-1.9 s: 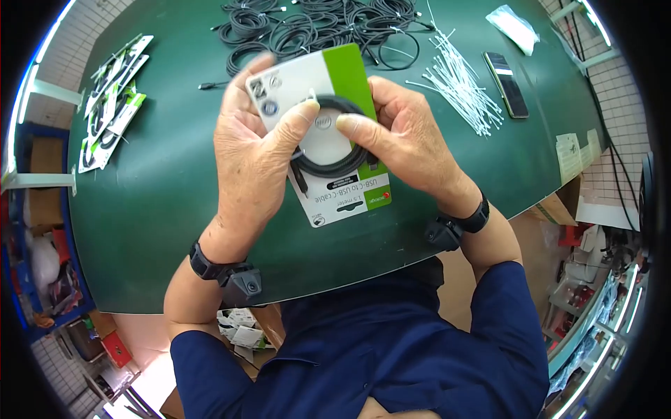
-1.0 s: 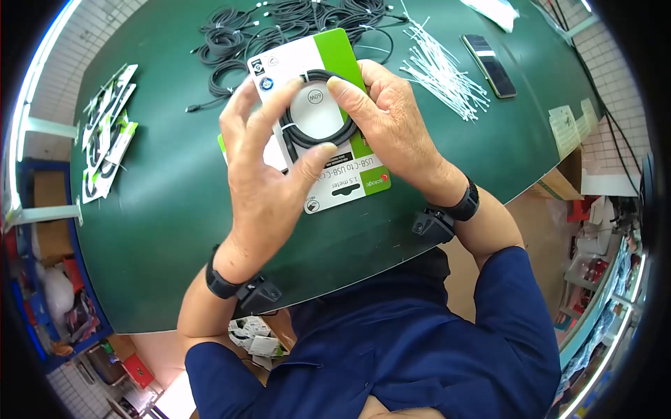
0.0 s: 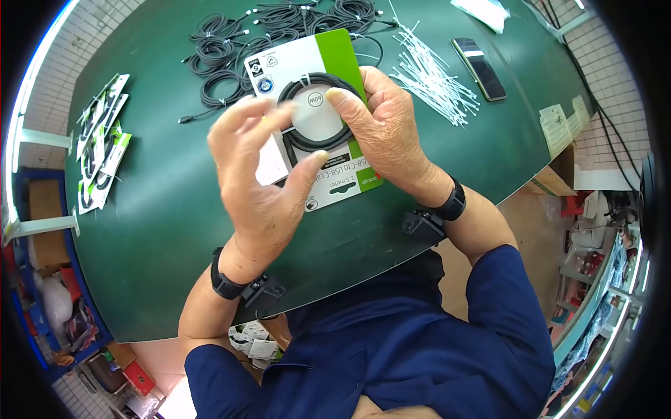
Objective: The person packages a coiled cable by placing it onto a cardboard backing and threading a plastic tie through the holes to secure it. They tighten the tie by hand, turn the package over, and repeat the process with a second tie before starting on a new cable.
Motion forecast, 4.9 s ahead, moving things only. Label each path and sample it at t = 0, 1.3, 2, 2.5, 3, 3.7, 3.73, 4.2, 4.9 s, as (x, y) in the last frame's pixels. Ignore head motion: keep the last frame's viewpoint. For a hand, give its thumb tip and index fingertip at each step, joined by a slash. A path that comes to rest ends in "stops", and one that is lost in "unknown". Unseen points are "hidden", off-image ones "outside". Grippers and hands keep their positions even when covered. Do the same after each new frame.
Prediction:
green and white card with cable tied on: (316, 120) (306, 128) (167, 136) (106, 120) (115, 113) stops
coiled black braided cable: (222, 89) (222, 89) (222, 89) (222, 89) (191, 92) (310, 90) (309, 90) (300, 98) (299, 102)
left hand: (326, 154)/(314, 131) (312, 121)/(310, 109) (131, 143)/(134, 129) (120, 142)/(110, 135) (200, 108)/(193, 101) (328, 128)/(332, 116) (325, 128)/(331, 116) (306, 124)/(323, 115) (227, 91)/(264, 70)
right hand: (330, 95)/(328, 87) (331, 87)/(332, 74) (341, 83)/(329, 73) (335, 95)/(325, 87) (335, 97)/(323, 90) (366, 79)/(325, 73) (366, 80)/(324, 72) (362, 104)/(325, 67) (348, 75)/(305, 82)

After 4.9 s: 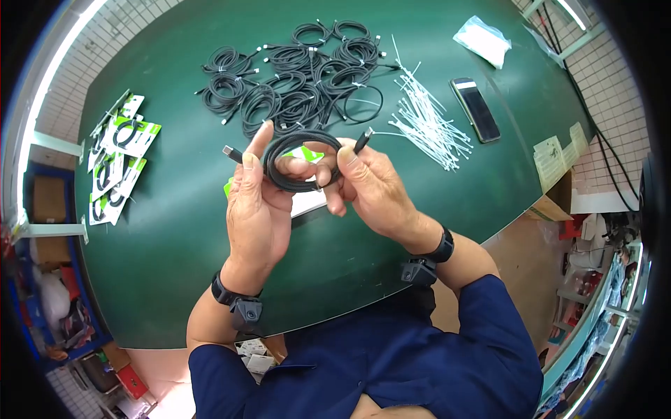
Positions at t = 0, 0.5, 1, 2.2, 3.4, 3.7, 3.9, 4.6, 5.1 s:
coiled black braided cable: (304, 160) (302, 181) (296, 207) (297, 200) (318, 200) (356, 153) (365, 147) (395, 128) (324, 216)
green and white backing card: (294, 189) (294, 189) (294, 189) (294, 189) (294, 189) (293, 189) (297, 189) (284, 164) (294, 204)
left hand: (242, 153)/(274, 129) (289, 164)/(291, 136) (289, 199)/(292, 184) (331, 242)/(332, 234) (308, 231)/(307, 205) (285, 222)/(269, 169) (291, 230)/(274, 169) (257, 191)/(265, 174) (308, 260)/(317, 248)
right hand: (346, 146)/(310, 143) (331, 150)/(319, 174) (301, 213)/(313, 217) (322, 211)/(302, 199) (353, 220)/(352, 207) (374, 180)/(375, 162) (376, 167)/(380, 148) (405, 142)/(411, 127) (344, 239)/(339, 238)

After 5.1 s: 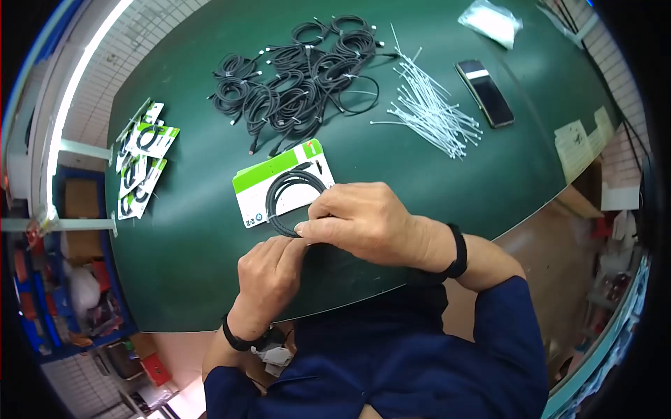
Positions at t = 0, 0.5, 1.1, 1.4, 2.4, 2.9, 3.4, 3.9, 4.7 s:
coiled black braided cable: (298, 203) (302, 188) (285, 246) (273, 223) (271, 189) (273, 191) (266, 187) (255, 174) (262, 180)
green and white backing card: (283, 194) (288, 241) (279, 259) (275, 235) (270, 206) (270, 208) (263, 201) (266, 185) (274, 184)
left hand: (295, 248)/(303, 237) (313, 289)/(313, 274) (287, 273)/(300, 255) (283, 254)/(294, 229) (260, 187)/(275, 185) (263, 186)/(283, 190) (260, 184)/(274, 185) (253, 177)/(258, 174) (259, 182)/(253, 170)
right hand: (320, 226)/(308, 224) (317, 217)/(302, 210) (307, 271)/(290, 264) (299, 252)/(281, 241) (288, 222)/(274, 205) (293, 220)/(282, 206) (283, 216)/(268, 202) (389, 142)/(384, 129) (392, 122)/(397, 117)

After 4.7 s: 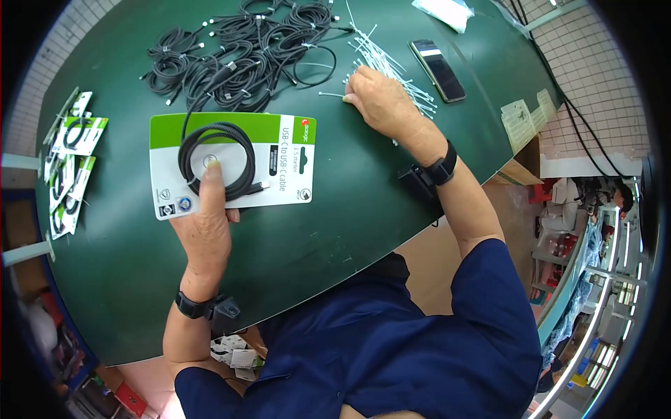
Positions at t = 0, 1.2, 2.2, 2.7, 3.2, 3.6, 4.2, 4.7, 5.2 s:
coiled black braided cable: (216, 161) (368, 286) (368, 277) (365, 277) (366, 278) (367, 278) (366, 277) (366, 278) (318, 241)
green and white backing card: (233, 163) (305, 265) (311, 271) (309, 272) (309, 273) (310, 273) (309, 272) (309, 273) (279, 240)
white plastic zip tie: hidden (286, 122) (313, 215) (307, 222) (309, 226) (310, 220) (302, 214) (304, 241) (274, 182)
left hand: (213, 163)/(203, 150) (280, 272)/(283, 251) (288, 258)/(301, 248) (287, 260)/(298, 247) (288, 261)/(299, 248) (287, 260)/(298, 247) (292, 260)/(299, 246) (293, 262)/(300, 248) (273, 231)/(267, 213)
right hand: (351, 94)/(357, 89) (289, 128)/(277, 122) (301, 219)/(282, 215) (295, 230)/(280, 220) (297, 236)/(284, 225) (294, 234)/(285, 222) (292, 231)/(283, 219) (298, 243)/(288, 238) (310, 133)/(304, 100)

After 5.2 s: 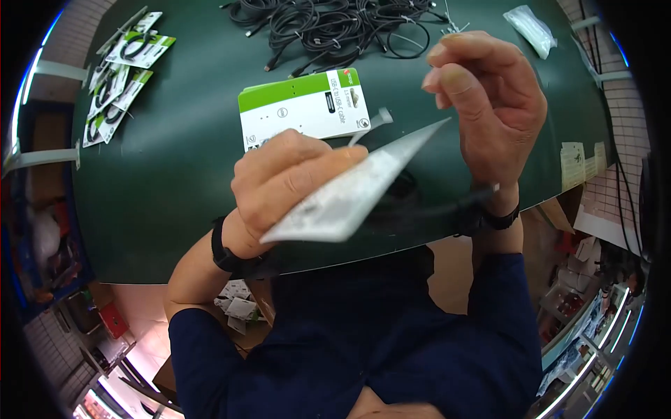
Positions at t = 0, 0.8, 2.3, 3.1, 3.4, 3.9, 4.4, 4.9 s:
coiled black braided cable: (392, 201) (302, 19) (344, 45) (336, 37) (344, 42) (329, 31) (348, 38) (340, 30)
green and white backing card: (351, 189) (307, 17) (324, 29) (327, 35) (334, 38) (330, 28) (344, 37) (333, 30)
white plastic zip tie: (365, 128) (316, 92) hidden (327, 103) (331, 106) (318, 138) (334, 111) (329, 117)
left hand: (346, 178)/(351, 156) (297, 16)/(280, 7) (335, 44)/(323, 37) (332, 43)/(321, 30) (339, 45)/(322, 26) (327, 33)/(307, 19) (344, 50)/(324, 24) (332, 37)/(311, 13)
right hand: (427, 88)/(433, 56) (345, 89)/(348, 80) (344, 97)/(362, 88) (350, 90)/(348, 89) (354, 99)/(344, 92) (333, 131)/(321, 129) (347, 95)/(345, 88) (353, 89)/(341, 81)

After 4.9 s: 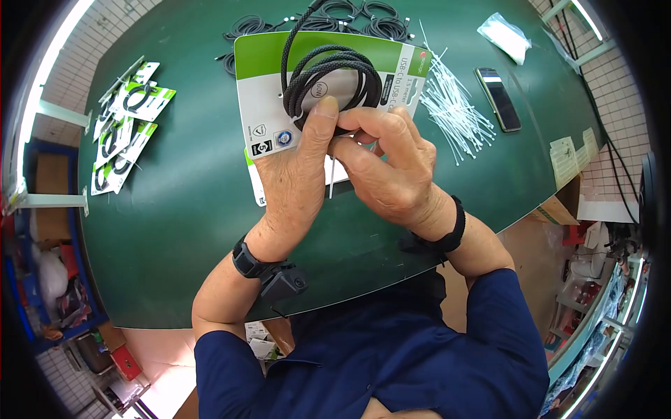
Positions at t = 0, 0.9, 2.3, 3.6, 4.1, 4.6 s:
coiled black braided cable: (333, 90) (340, 93) (329, 85) (358, 99) stops
green and white backing card: (328, 92) (325, 92) (330, 85) (352, 93) (348, 92) (347, 91)
white plastic zip tie: (332, 170) (332, 170) (339, 184) (371, 132) (366, 145) (362, 144)
left hand: (328, 101)/(307, 76) (318, 102)/(306, 80) (322, 89)/(315, 76) (349, 109)/(337, 86) (348, 109)/(334, 86) (347, 108)/(329, 84)
right hand: (350, 141)/(340, 138) (347, 142)/(336, 135) (337, 167)/(339, 164) (370, 150)/(358, 145) (372, 152)/(368, 148) (370, 149)/(367, 148)

